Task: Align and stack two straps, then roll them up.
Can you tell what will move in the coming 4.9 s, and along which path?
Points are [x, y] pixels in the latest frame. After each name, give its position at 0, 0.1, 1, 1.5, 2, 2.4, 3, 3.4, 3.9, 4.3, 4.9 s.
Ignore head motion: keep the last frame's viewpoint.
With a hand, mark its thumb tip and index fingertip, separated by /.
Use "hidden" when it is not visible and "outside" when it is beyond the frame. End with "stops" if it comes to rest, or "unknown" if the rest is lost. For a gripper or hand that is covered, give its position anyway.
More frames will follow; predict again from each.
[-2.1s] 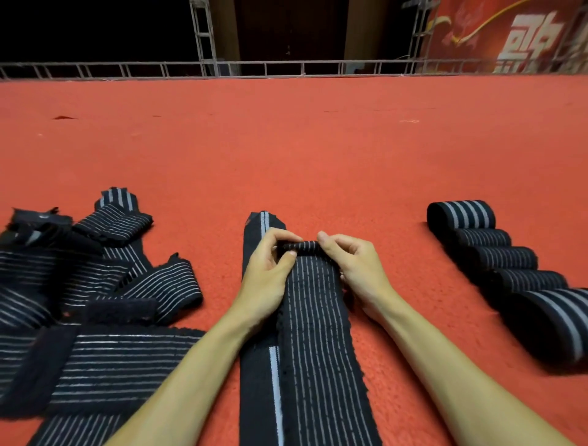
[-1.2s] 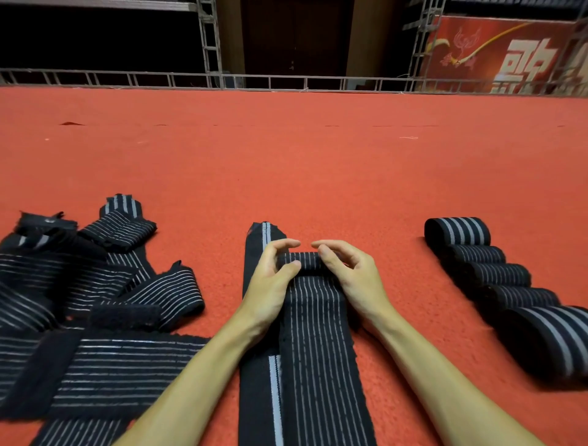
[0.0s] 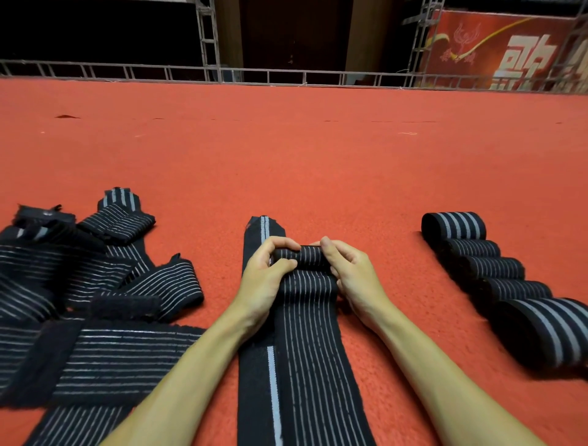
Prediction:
black pinstriped strap roll: [311, 299] [310, 298] [311, 300] [316, 289] [305, 282] [309, 280] [306, 276] [310, 267] [316, 281] [420, 284] [483, 340]
left hand: [294, 261]/[301, 250] [295, 264]/[303, 250] [299, 268]/[305, 247] [309, 250]/[306, 235] [301, 265]/[307, 236] [306, 265]/[308, 225] [304, 266]/[304, 247] [309, 252]/[300, 235] [310, 284]/[306, 256] [397, 287]/[388, 267] [454, 343]/[443, 305]
right hand: [318, 240]/[306, 252] [315, 244]/[308, 250] [318, 239]/[302, 250] [315, 258]/[313, 246] [313, 243]/[305, 244] [311, 257]/[312, 246] [317, 236]/[308, 248] [315, 259]/[317, 244] [322, 257]/[319, 264] [423, 274]/[423, 260] [474, 275]/[466, 266]

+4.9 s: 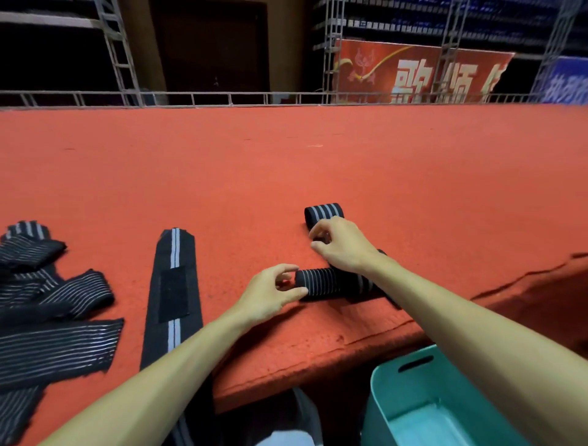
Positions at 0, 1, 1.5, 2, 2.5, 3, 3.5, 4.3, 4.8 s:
black pinstriped strap: [37, 354] outside [56, 321] [137, 232] [273, 266] [280, 310] [285, 321] [290, 323] [290, 323]
black pinstriped strap: [41, 311] [41, 311] [41, 311] [41, 311] [41, 311] [41, 311] [41, 311] [39, 332] [52, 321]
left hand: [305, 290]/[302, 268] [20, 356]/[38, 328] [115, 322]/[109, 283] [135, 222]/[147, 217] [258, 256]/[270, 247] [264, 286]/[244, 282] [210, 279]/[218, 273] outside outside
right hand: [311, 242]/[310, 238] [85, 332]/[101, 315] [133, 206]/[124, 207] [189, 104]/[191, 111] [269, 170]/[270, 164] [262, 220]/[264, 218] [263, 240]/[264, 225] [27, 333]/[34, 318] [59, 316]/[43, 302]

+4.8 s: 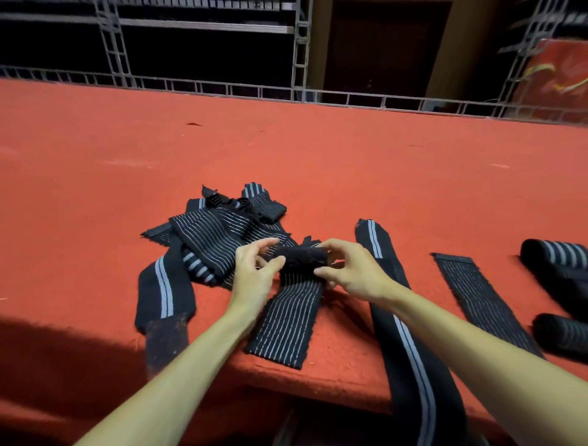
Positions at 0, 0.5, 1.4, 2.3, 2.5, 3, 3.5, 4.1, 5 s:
black pinstriped strap: [482, 302] [482, 302] [482, 302] [482, 302] [482, 302] [482, 302] [482, 302] [504, 348] outside
black pinstriped strap: [299, 271] [343, 291] [378, 287] [535, 233] outside [436, 340] [415, 343] [399, 358] [399, 358]
left hand: [279, 258]/[280, 240] [336, 282]/[336, 269] [345, 279]/[346, 270] [504, 234]/[530, 221] outside [441, 294]/[420, 268] [426, 291]/[424, 284] [471, 296]/[467, 295] [583, 317]/outside
right hand: [316, 271]/[311, 256] [372, 276]/[372, 270] [407, 268]/[404, 270] outside outside [467, 226]/[467, 225] [420, 256]/[425, 254] [463, 260]/[466, 259] [571, 193]/[585, 193]

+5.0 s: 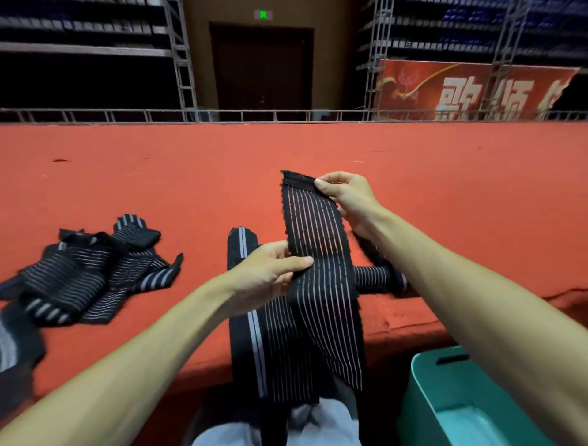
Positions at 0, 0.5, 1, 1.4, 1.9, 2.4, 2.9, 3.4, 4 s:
black pinstriped strap: [323, 271] [283, 318] [279, 293] [282, 291] [279, 282] [279, 286] [267, 291] [272, 288] [273, 286]
black pinstriped strap: [285, 345] [285, 345] [283, 319] [286, 320] [285, 307] [290, 285] [276, 303] [279, 315] [281, 312]
left hand: [313, 262]/[322, 256] [277, 271]/[269, 265] [260, 241]/[259, 239] [260, 244]/[260, 243] [267, 232]/[264, 231] [270, 191]/[282, 197] [255, 222]/[261, 220] [256, 244]/[258, 240] [259, 248]/[262, 239]
right hand: [314, 184]/[317, 184] [295, 245]/[296, 246] [280, 244]/[281, 241] [279, 245]/[279, 244] [283, 231]/[282, 231] [288, 183]/[289, 184] [270, 205]/[275, 228] [268, 239]/[264, 245] [271, 249]/[270, 241]

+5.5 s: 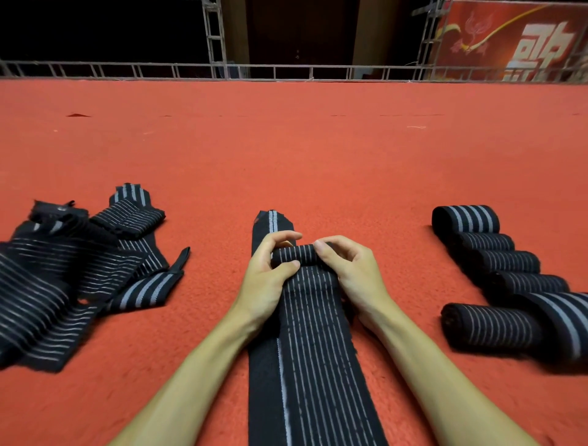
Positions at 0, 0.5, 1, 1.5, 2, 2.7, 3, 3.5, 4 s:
black pinstriped strap: [317, 317] [316, 318] [316, 312] [317, 311] [314, 306] [311, 291] [311, 289] [311, 281] [309, 275]
black pinstriped strap: [317, 317] [316, 318] [316, 312] [317, 311] [314, 306] [311, 291] [311, 289] [311, 281] [309, 275]
left hand: [298, 262]/[304, 236] [293, 247]/[297, 235] [302, 267]/[304, 228] [297, 249]/[298, 242] [296, 266]/[303, 244] [301, 263]/[301, 239] [299, 266]/[302, 236] [295, 246]/[297, 235] [303, 274]/[304, 226]
right hand: [315, 243]/[309, 247] [308, 266]/[309, 253] [306, 254]/[307, 247] [309, 262]/[310, 240] [313, 244]/[308, 249] [315, 260]/[313, 237] [315, 242]/[313, 242] [310, 267]/[320, 248] [308, 253]/[311, 245]

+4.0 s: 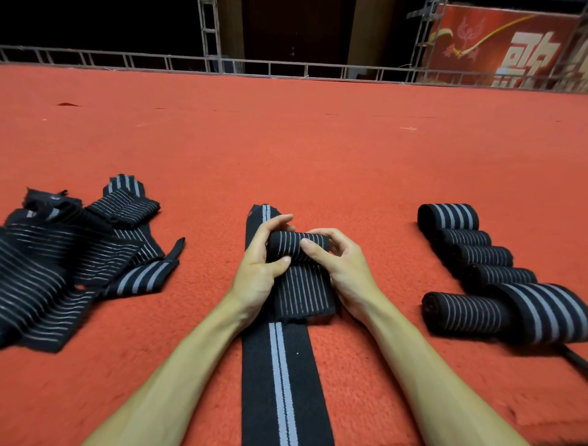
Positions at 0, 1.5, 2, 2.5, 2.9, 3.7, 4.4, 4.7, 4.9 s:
black pinstriped strap: [301, 262] [333, 246] [459, 277] [453, 286] stops
black pinstriped strap: [301, 262] [333, 246] [459, 277] [453, 286] stops
black pinstriped strap: [103, 264] [103, 264] [103, 264] [103, 264] [103, 264] [72, 242] [193, 277] [187, 285] [173, 277]
left hand: [295, 263]/[297, 218] [318, 253]/[316, 230] [421, 279]/[428, 263] [398, 272]/[401, 256] [159, 292]/[176, 285] [63, 289]/[81, 274] [227, 300]/[247, 289] [175, 307]/[191, 288] [142, 304]/[156, 294]
right hand: [300, 243]/[303, 237] [337, 248]/[339, 229] [477, 231]/[473, 235] [432, 246]/[436, 244] [249, 270]/[254, 264] [148, 233]/[136, 233] [370, 258]/[357, 257] [321, 261]/[320, 243] [222, 263]/[214, 250]

